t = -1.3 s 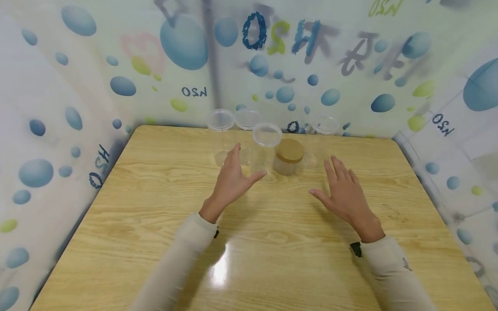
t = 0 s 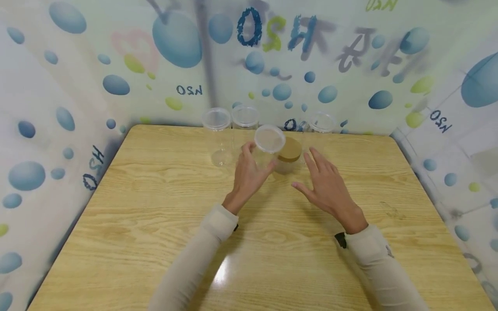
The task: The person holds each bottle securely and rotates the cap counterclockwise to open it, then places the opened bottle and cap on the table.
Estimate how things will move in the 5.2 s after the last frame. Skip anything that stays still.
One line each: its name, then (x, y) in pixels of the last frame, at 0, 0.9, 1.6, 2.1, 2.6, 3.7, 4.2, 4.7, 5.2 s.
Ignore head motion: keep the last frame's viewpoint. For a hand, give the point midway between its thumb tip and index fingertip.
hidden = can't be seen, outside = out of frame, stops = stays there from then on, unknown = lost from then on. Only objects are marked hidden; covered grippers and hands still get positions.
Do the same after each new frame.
clear plastic jar: (265, 159) (271, 168) (274, 172) (271, 171) (270, 170) (267, 171) stops
clear plastic lid: (269, 138) (281, 148) (287, 153) (284, 151) (284, 152) (278, 157) stops
left hand: (261, 152) (270, 161) (279, 166) (278, 163) (277, 163) (270, 164) (266, 164) stops
right hand: (295, 169) (285, 147) (273, 152) (269, 151) (269, 153) (268, 160) (267, 161) (267, 166) (269, 161)

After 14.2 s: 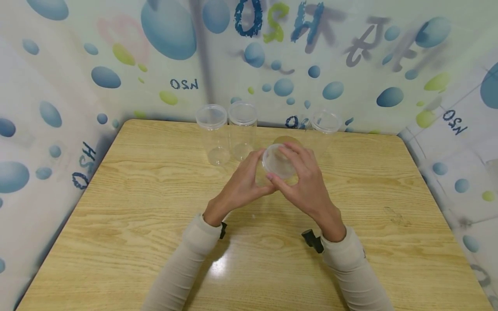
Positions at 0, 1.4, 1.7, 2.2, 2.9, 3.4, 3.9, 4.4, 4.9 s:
clear plastic jar: (268, 175) (232, 156) (206, 150) (166, 135) (163, 139) (162, 142) (162, 145) stops
clear plastic lid: (279, 162) (302, 157) (307, 155) (309, 161) (310, 174) (312, 180) stops
left hand: (270, 169) (231, 146) (206, 138) (160, 124) (154, 125) (154, 128) (154, 132) (150, 134) (146, 123)
right hand: (269, 162) (298, 150) (301, 151) (307, 158) (307, 170) (311, 177) (309, 182) stops

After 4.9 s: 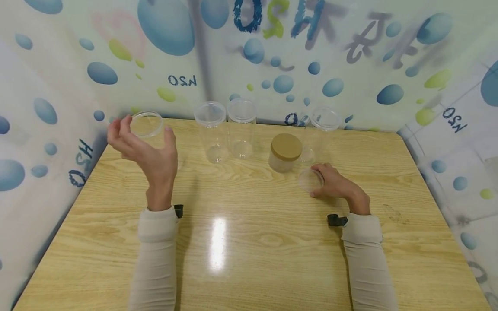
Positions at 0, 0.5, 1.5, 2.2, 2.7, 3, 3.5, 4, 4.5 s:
clear plastic jar: (214, 136) (214, 136) (216, 140) (215, 146) (217, 144) (220, 144) (239, 151) (266, 166) (272, 173)
clear plastic lid: (210, 113) (210, 113) (213, 116) (207, 122) (210, 118) (217, 118) (244, 129) (281, 152) (288, 159)
left hand: (144, 121) (188, 124) (205, 135) (208, 138) (214, 135) (219, 135) (237, 141) (265, 161) (273, 169)
right hand: (306, 181) (306, 180) (307, 180) (307, 180) (306, 180) (307, 177) (309, 153) (283, 154) (273, 158)

